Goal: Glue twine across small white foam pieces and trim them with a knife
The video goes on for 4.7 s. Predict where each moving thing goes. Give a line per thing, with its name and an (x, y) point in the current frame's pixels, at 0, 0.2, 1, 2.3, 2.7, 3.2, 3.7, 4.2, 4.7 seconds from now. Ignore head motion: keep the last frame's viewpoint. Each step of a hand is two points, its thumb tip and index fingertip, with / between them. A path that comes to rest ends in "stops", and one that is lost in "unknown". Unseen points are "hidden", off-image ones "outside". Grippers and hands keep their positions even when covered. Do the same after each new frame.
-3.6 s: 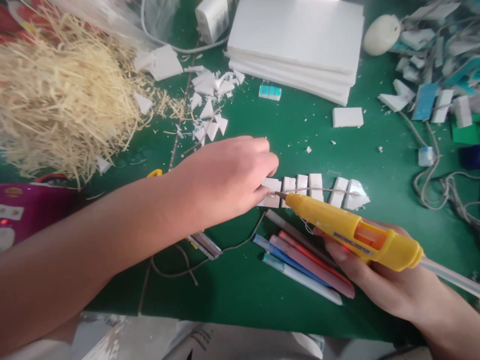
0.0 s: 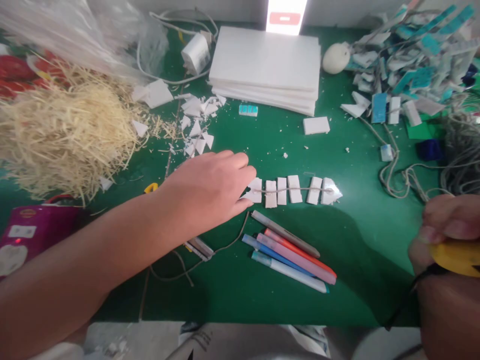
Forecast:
yellow hot glue gun: hidden (467, 242) (463, 162) (402, 157) stops
left hand: (240, 195)/(239, 188) (239, 196)/(239, 186) (240, 196)/(241, 181) (240, 197)/(242, 181) (240, 196)/(242, 180) (241, 194)/(244, 176) (240, 188)/(241, 173) stops

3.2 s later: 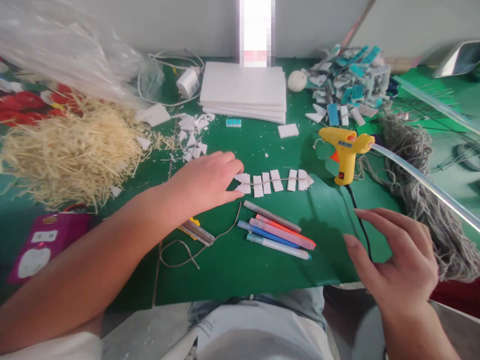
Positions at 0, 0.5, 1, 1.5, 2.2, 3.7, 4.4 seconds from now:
small triangular white foam scrap: hidden hidden hidden hidden hidden (202, 149) (212, 136)
left hand: (233, 190)/(234, 176) (232, 184)/(232, 173) (231, 182)/(233, 171) (232, 185)/(235, 172) (195, 160)/(189, 165) (197, 151)/(202, 148) (210, 133)/(204, 132)
right hand: (345, 228)/(346, 210) (306, 188)/(304, 162) (291, 180)/(282, 168) (269, 169)/(258, 171) (266, 203)/(292, 210) (266, 202)/(281, 207) (264, 202)/(280, 207)

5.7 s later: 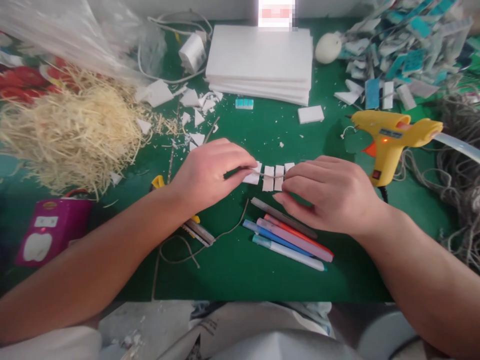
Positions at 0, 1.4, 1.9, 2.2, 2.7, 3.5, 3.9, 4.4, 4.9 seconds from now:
left hand: (250, 165)/(254, 169) (245, 168)/(255, 172) (250, 166)/(263, 172) (262, 173)/(268, 177) (259, 170)/(267, 174) (261, 174)/(269, 178) (261, 174)/(270, 176) (259, 166)/(265, 172) (272, 168)/(271, 176)
right hand: (277, 192)/(287, 195) (276, 192)/(286, 196) (280, 181)/(278, 169) (276, 188)/(272, 168) (270, 187)/(266, 174) (271, 185)/(268, 174) (272, 186)/(267, 168) (277, 188)/(267, 154) (284, 186)/(268, 151)

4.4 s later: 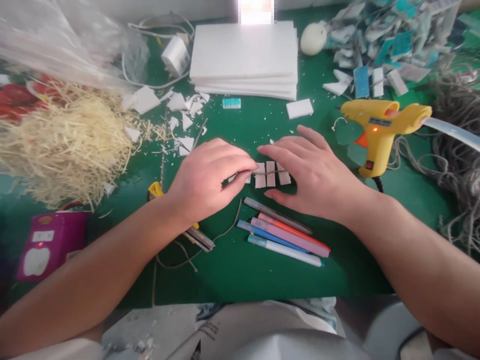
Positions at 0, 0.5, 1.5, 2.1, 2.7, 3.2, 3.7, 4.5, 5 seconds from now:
left hand: (247, 166)/(254, 172) (261, 167)/(262, 174) (261, 170)/(264, 179) (272, 164)/(279, 172) (276, 164)/(280, 172) (276, 165)/(280, 173) (277, 163)/(286, 165) (296, 163)/(295, 173) (296, 162)/(295, 171)
right hand: (269, 187)/(256, 153) (276, 184)/(257, 150) (277, 183)/(255, 154) (288, 177)/(267, 147) (288, 178)/(267, 148) (289, 178)/(268, 148) (293, 174)/(280, 136) (304, 174)/(285, 130) (305, 174)/(285, 135)

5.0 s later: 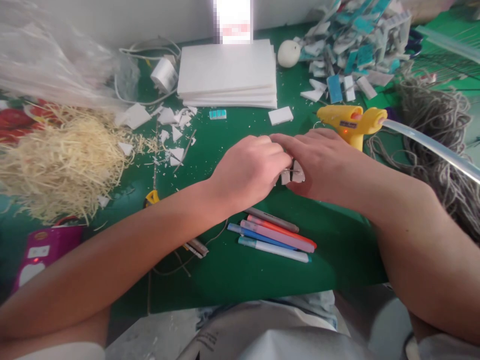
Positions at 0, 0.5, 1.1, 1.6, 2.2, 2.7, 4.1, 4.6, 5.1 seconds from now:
white foam pieces joined by twine: (287, 176) (287, 176) (287, 176) (287, 176) (287, 176) (255, 167) (245, 153) stops
yellow utility knife: (191, 243) (191, 243) (191, 243) (191, 243) (191, 243) (191, 243) (164, 226) (208, 167) (191, 162)
small triangular white foam scrap: hidden (232, 136) (199, 151) stops
left hand: (278, 164)/(279, 173) (227, 127)/(234, 134) (180, 136)/(186, 150) (139, 217)/(179, 208) (225, 184)/(238, 160) (220, 158)/(237, 142) (139, 216)/(155, 210) (199, 163)/(202, 162) (183, 167)/(181, 155)
right hand: (290, 176)/(268, 140) (290, 176)/(270, 141) (274, 158)/(270, 144) (301, 166)/(284, 150) (302, 177)/(280, 156) (281, 175)/(275, 148) (275, 178)/(266, 162) (271, 178)/(268, 162) (274, 181)/(269, 168)

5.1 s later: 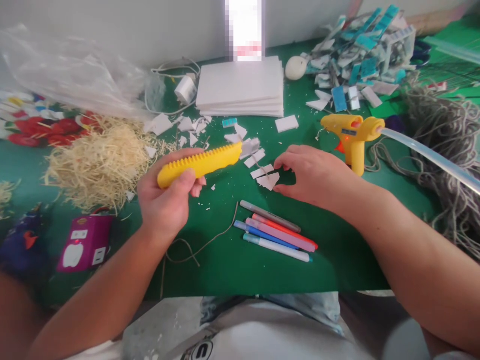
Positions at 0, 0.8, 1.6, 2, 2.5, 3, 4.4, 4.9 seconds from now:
yellow utility knife: (208, 162) hidden (199, 139) (186, 143) (194, 140) (201, 148) (203, 152) (215, 167)

